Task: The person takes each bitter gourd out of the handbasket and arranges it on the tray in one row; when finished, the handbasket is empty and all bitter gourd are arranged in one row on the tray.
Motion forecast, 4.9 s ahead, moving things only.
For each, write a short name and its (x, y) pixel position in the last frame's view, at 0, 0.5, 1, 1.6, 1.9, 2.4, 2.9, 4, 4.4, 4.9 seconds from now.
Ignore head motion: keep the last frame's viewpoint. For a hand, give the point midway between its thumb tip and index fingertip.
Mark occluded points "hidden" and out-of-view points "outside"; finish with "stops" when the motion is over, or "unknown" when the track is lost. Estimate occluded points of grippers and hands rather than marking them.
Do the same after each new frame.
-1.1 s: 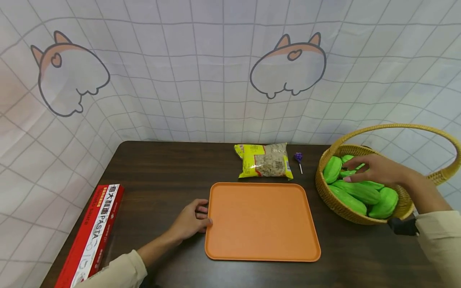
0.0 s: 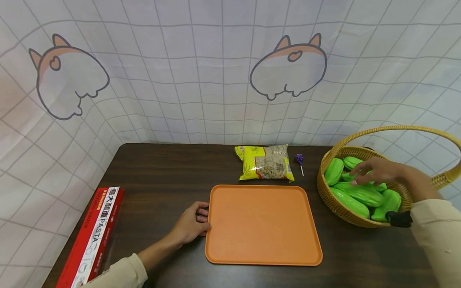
green bitter gourd: (361, 194) (361, 194) (360, 193) (359, 191) (359, 188) (362, 184) (364, 183) (314, 191) (290, 200) (273, 204)
right hand: (346, 177) (353, 183) (356, 187) (352, 184) (353, 181) (356, 178) (358, 178) (318, 189) (294, 192) (275, 188)

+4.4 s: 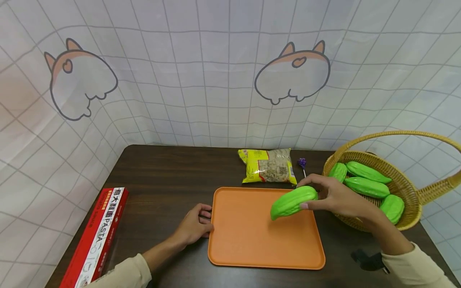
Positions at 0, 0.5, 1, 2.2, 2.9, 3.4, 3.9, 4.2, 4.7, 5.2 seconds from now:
green bitter gourd: (294, 202) (277, 206) (262, 206) (238, 207) (226, 204) stops
right hand: (297, 195) (278, 191) (261, 188) (238, 186) (231, 189) (226, 190) (226, 190) (225, 191) (225, 190) (237, 188)

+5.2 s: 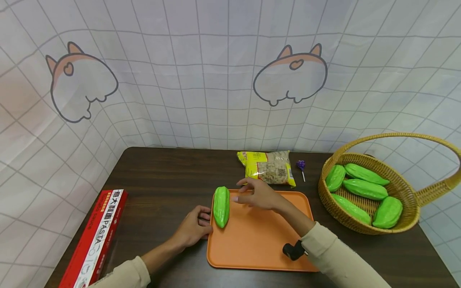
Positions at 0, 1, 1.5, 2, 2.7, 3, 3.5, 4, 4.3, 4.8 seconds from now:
right hand: (236, 190) (323, 180) (342, 170) (343, 175) (345, 181) (346, 183) (347, 184) (347, 176) (349, 172) (353, 167)

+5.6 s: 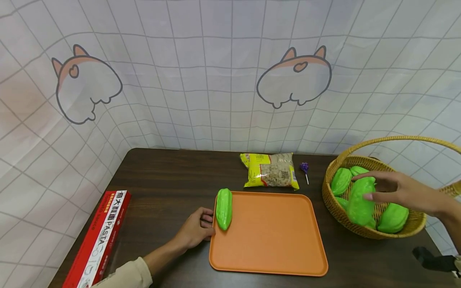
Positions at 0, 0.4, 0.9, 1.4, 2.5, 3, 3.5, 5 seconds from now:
green bitter gourd: (362, 201) (346, 205) (313, 210) (288, 212) (267, 213) (263, 213) (258, 212) (242, 208)
right hand: (353, 184) (342, 189) (315, 197) (290, 200) (268, 206) (263, 209) (258, 206) (244, 198)

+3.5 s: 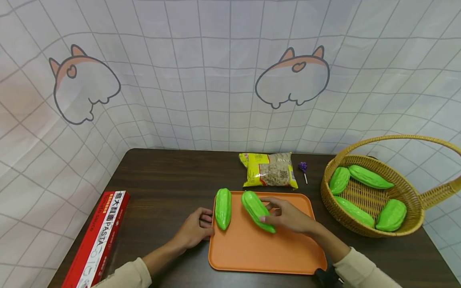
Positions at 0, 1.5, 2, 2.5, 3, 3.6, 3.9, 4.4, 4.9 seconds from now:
green bitter gourd: (257, 211) (241, 207) stops
right hand: (257, 206) (243, 198) (240, 196) (242, 197) (250, 193) (273, 184) (291, 180) (329, 178) (342, 166)

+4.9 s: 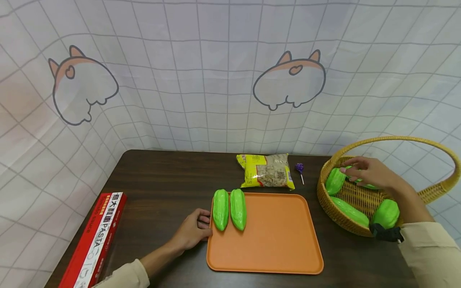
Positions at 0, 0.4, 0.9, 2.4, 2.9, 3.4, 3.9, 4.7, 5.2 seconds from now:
green bitter gourd: (335, 181) (335, 181) (334, 181) (334, 181) (336, 180) (340, 180) (341, 179) (343, 176) (346, 175)

